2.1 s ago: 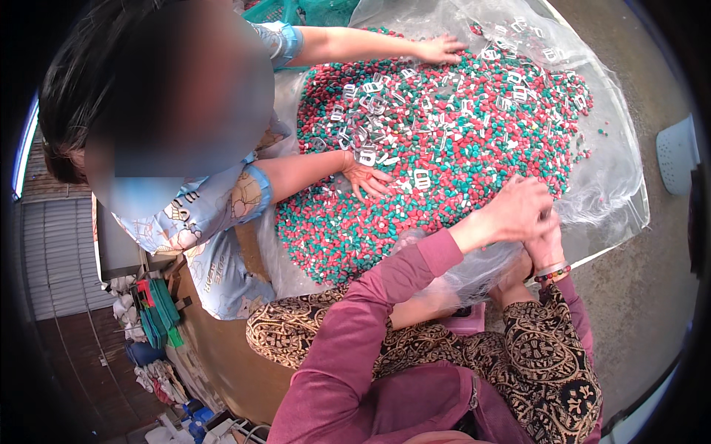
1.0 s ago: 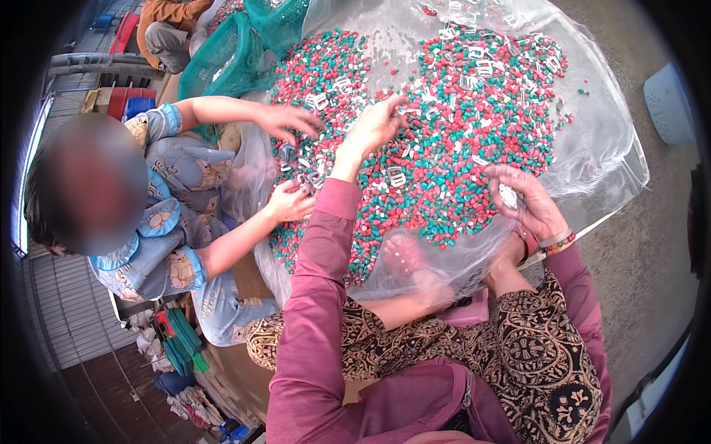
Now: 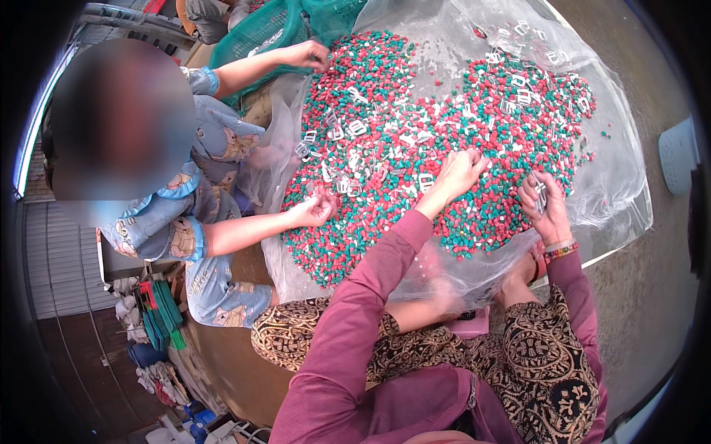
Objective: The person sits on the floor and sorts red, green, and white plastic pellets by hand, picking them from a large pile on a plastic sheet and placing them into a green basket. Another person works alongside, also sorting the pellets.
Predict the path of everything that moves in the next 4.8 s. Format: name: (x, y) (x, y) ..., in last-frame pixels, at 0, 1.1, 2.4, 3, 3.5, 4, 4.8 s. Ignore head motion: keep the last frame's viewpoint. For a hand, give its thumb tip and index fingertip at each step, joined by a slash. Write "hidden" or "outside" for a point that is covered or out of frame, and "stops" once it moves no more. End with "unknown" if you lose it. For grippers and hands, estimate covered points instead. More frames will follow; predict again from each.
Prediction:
handful of silver metal buckles: (541, 198) (501, 229) (495, 241) (495, 241) (502, 236) (503, 235) hidden
left hand: (484, 162)/(475, 170) (415, 122)/(414, 129) (422, 158)/(423, 151) (398, 114)/(407, 133) (465, 151)/(457, 149) (415, 156)/(403, 151) (440, 115)/(445, 112)
right hand: (538, 169)/(531, 184) (500, 203)/(493, 216) (493, 212)/(489, 233) (492, 213)/(489, 233) (504, 208)/(492, 223) (502, 209)/(495, 221) (518, 186)/(519, 180)

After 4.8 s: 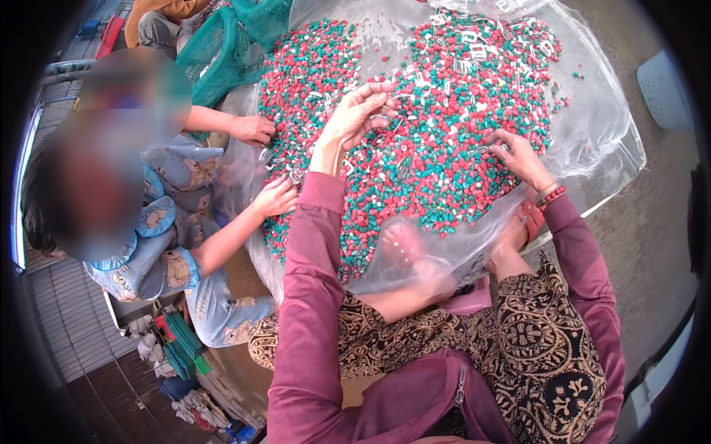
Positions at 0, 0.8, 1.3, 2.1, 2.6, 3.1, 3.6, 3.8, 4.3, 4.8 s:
handful of silver metal buckles: hidden (515, 173) (465, 216) (466, 228) (471, 234) (473, 239) (471, 241) (471, 242) (482, 219) (482, 222)
left hand: (384, 94)/(391, 89) (407, 130)/(391, 129) (375, 128)/(369, 128) (379, 142)/(372, 136) (396, 123)/(398, 125) (379, 79)/(394, 90) (412, 133)/(405, 131) (412, 138)/(401, 134) (404, 96)/(413, 102) (432, 129)/(426, 128)
right hand: (489, 148)/(489, 142) (505, 143)/(497, 149) (450, 203)/(441, 205) (454, 194)/(453, 228) (449, 210)/(454, 231) (450, 214)/(456, 236) (449, 222)/(454, 241) (449, 220)/(454, 240) (475, 182)/(480, 215) (472, 187)/(480, 216)

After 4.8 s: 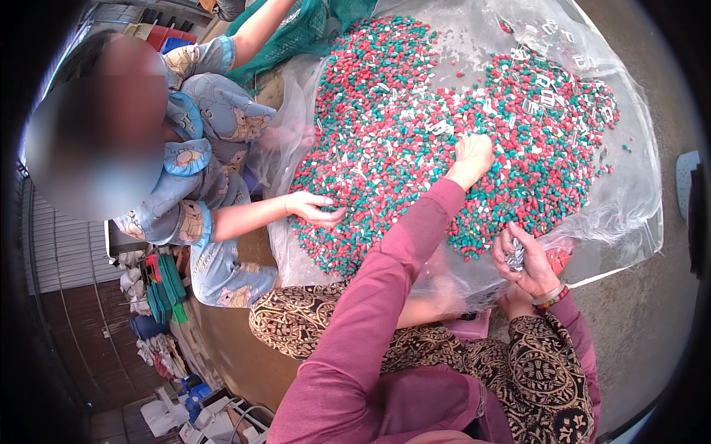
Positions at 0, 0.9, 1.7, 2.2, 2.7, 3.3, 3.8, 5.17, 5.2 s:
handful of silver metal buckles: (515, 256) hidden (511, 256) (511, 258) (506, 262) (508, 262) (506, 260) (536, 242) (533, 245)
left hand: (487, 154)/(481, 151) (553, 234)/(547, 223) (461, 143)/(461, 126) (508, 160)/(515, 151) (481, 160)/(483, 147) (447, 135)/(454, 130) (465, 154)/(465, 145) (507, 134)/(511, 122) (507, 135)/(511, 124)
right hand: (516, 221)/(516, 250) (540, 213)/(521, 209) (516, 228)/(510, 239) (513, 230)/(506, 243) (506, 235)/(502, 255) (505, 235)/(503, 251) (508, 230)/(505, 247) (546, 213)/(536, 226) (544, 215)/(535, 229)

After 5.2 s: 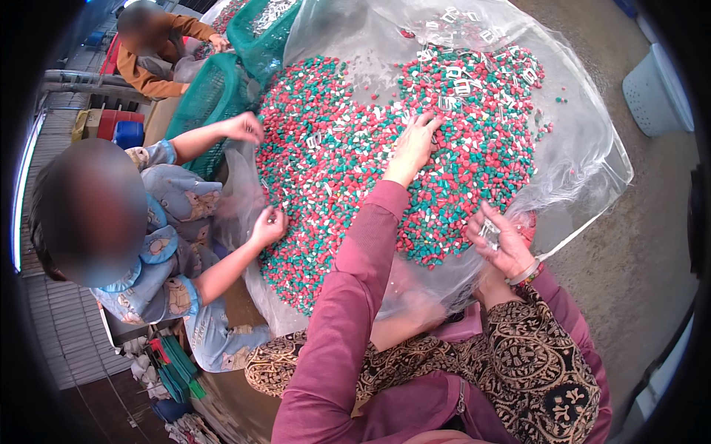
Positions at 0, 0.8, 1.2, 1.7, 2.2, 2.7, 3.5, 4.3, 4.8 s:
handful of silver metal buckles: (490, 232) (478, 242) (483, 235) (483, 242) (482, 155) (455, 178) (197, 102) hidden hidden
left hand: (436, 136)/(437, 125) (391, 149)/(391, 142) (463, 187)/(467, 177) (407, 136)/(404, 135) (454, 142)/(482, 130) (439, 163)/(454, 148) (306, 96)/(316, 86) (458, 209)/(459, 186) (394, 173)/(392, 166)
right hand: (489, 201)/(483, 217) (474, 212)/(463, 227) (484, 202)/(471, 217) (477, 215)/(473, 231) (477, 127)/(472, 133) (443, 185)/(431, 157) (558, 180)/(552, 160) (567, 242)/(556, 220) (565, 245)/(554, 229)

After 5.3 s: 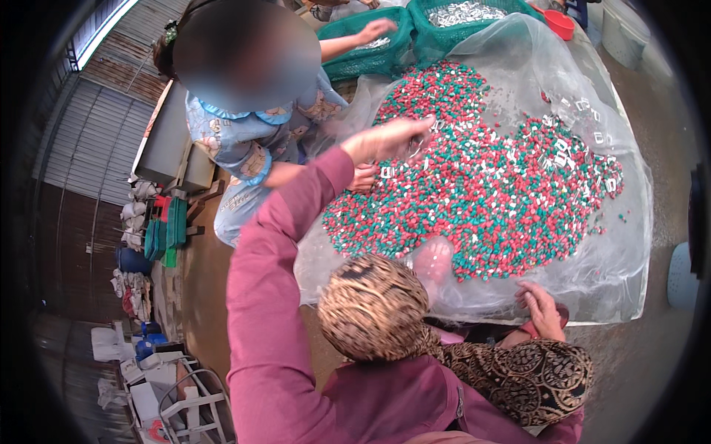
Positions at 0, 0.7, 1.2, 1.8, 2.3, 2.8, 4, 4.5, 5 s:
handful of silver metal buckles: hidden hidden hidden hidden hidden (504, 185) (535, 217) (548, 189) (529, 183)
few silver metal buckles: hidden hidden hidden hidden hidden hidden hidden (506, 171) (490, 175)
left hand: (435, 129)/(430, 144) (430, 172)/(426, 169) (429, 76)/(430, 83) (446, 14)/(449, 4) (463, 113)/(469, 111) (477, 158)/(481, 155) (516, 170)/(516, 178) (505, 170)/(502, 175) (485, 176)/(489, 172)
right hand: (526, 296)/(520, 285) (567, 231)/(560, 225) (528, 209)/(522, 202) (565, 151)/(565, 139) (573, 159)/(590, 162) (498, 196)/(507, 180) (538, 220)/(538, 217) (543, 187)/(548, 185) (525, 191)/(530, 198)

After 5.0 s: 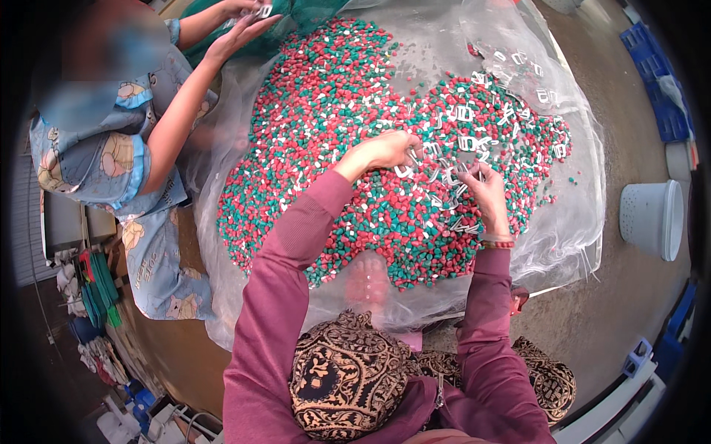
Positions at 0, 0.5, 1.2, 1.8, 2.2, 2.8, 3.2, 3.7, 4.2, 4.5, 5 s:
handful of silver metal buckles: (471, 172) (499, 168) (451, 160) (469, 108) (443, 151) (485, 153) (400, 179) outside hidden hidden hidden
few silver metal buckles: (412, 157) (448, 136) (399, 125) hidden hidden (385, 134) hidden hidden hidden hidden hidden
left hand: (407, 159)/(411, 152) (456, 136)/(450, 139) (407, 107)/(408, 113) (436, 126)/(431, 117) (397, 148)/(391, 145) (397, 113)/(403, 117) (387, 150)/(417, 155) outside (410, 212)/(433, 201) (385, 187)/(392, 178) (432, 212)/(432, 195)
right hand: (461, 172)/(468, 179) (494, 150)/(495, 143) (447, 162)/(457, 157) (462, 112)/(469, 101) (434, 152)/(440, 149) (491, 148)/(484, 133) (396, 177)/(396, 143) (528, 136)/(540, 117) (542, 153)/(554, 134) (480, 226)/(487, 209) (455, 209)/(460, 193)

